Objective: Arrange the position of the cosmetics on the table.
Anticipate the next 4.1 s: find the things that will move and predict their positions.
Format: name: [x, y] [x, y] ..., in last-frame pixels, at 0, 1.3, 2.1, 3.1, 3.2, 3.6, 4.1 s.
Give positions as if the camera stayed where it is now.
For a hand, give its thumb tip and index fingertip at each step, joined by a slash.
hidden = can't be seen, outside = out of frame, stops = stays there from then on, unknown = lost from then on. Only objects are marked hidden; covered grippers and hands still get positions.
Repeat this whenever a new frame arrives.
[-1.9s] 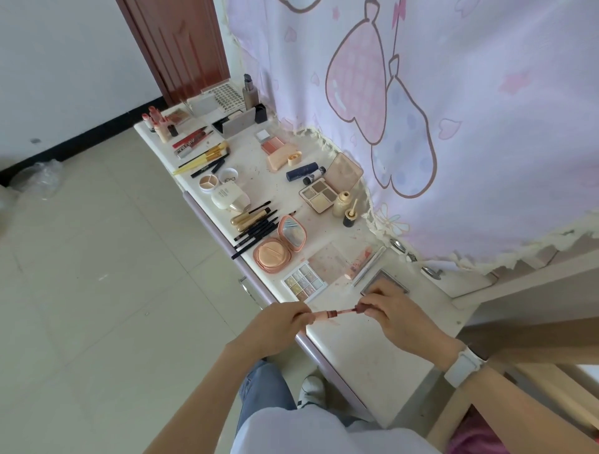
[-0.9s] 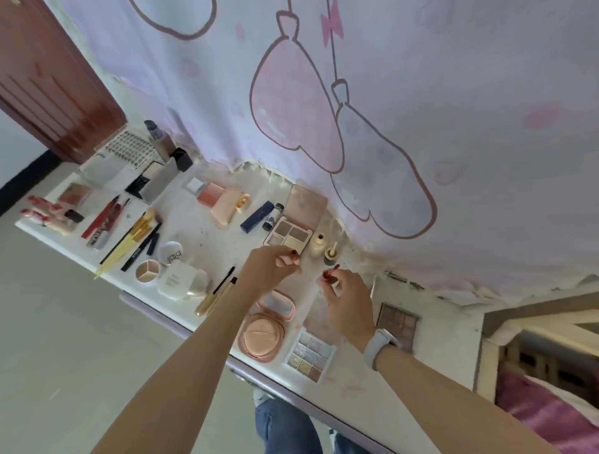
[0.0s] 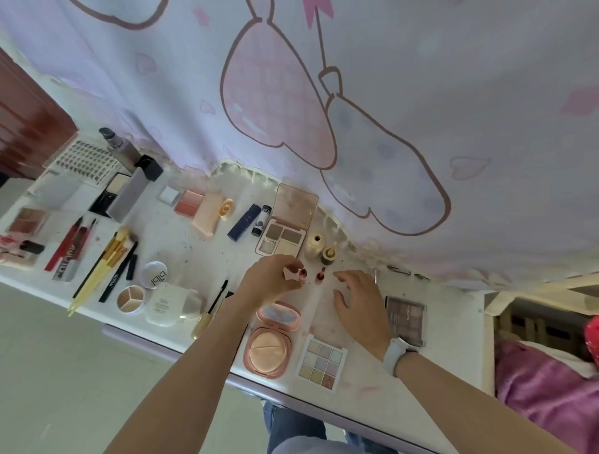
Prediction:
silver mascara tube: [376, 276] [364, 349] [356, 373] [364, 395] [369, 403] [384, 419] [333, 398]
mascara wand cap: hidden [405, 373] [415, 377] [411, 389] [416, 396] [437, 379] [440, 367]
left hand: [300, 281]/[304, 269] [359, 353]/[353, 335] [336, 401]/[343, 397] [388, 424]/[372, 411] [386, 420]/[374, 420] [367, 422]/[382, 449] [341, 402]/[348, 397]
right hand: [336, 291]/[333, 276] [399, 359]/[384, 356] [412, 354]/[404, 369] [413, 373]/[385, 366] [416, 378]/[393, 377] [438, 363]/[417, 364] [429, 368]/[431, 371]

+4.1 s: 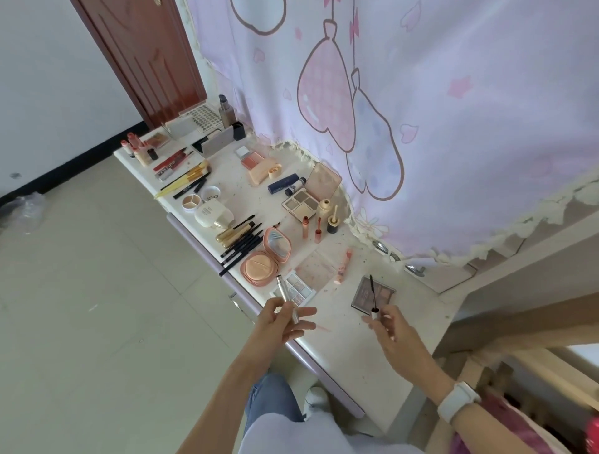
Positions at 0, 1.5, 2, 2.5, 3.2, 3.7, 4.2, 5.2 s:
silver mascara tube: [286, 298] [316, 306] stops
mascara wand cap: [375, 312] [332, 308] stops
slim pink lipstick: [343, 269] [343, 269] [342, 263] [354, 250] [314, 337] [328, 339] [330, 345] [293, 357]
pink lipstick cap: [348, 255] [348, 255] hidden hidden [336, 328] [344, 333] [343, 343] [370, 368]
left hand: [290, 299]/[298, 305] [311, 316]/[305, 299] [305, 326]/[268, 296] [305, 326]/[268, 297] [323, 331]/[323, 324] [333, 335]/[333, 332] [339, 338]/[337, 336] [298, 364]/[299, 357]
right hand: [369, 318]/[369, 318] [347, 318]/[340, 307] [344, 267]/[351, 263] [364, 252]/[361, 251] [335, 311]/[333, 321] [343, 313]/[341, 315] [342, 331]/[348, 332] [364, 361]/[357, 363]

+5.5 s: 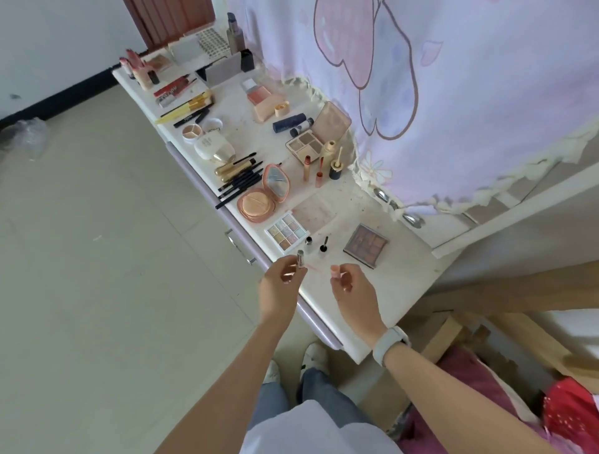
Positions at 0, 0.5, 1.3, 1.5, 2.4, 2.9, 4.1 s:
pink lipstick cap: [335, 271] [323, 265] stops
brown nine-pan eyeshadow palette: [365, 245] [365, 245] [363, 244] [361, 247] [347, 267] [381, 285] [348, 255]
left hand: [303, 266]/[300, 257] [304, 263]/[302, 257] [316, 289]/[288, 264] [320, 290]/[289, 265] [335, 245]/[365, 252] [364, 282]/[377, 274] [348, 315]/[305, 274]
right hand: [333, 269]/[334, 272] [322, 266]/[323, 263] [355, 260]/[363, 233] [355, 259]/[366, 232] [361, 288]/[367, 235] [413, 264]/[399, 254] [376, 239]/[375, 237]

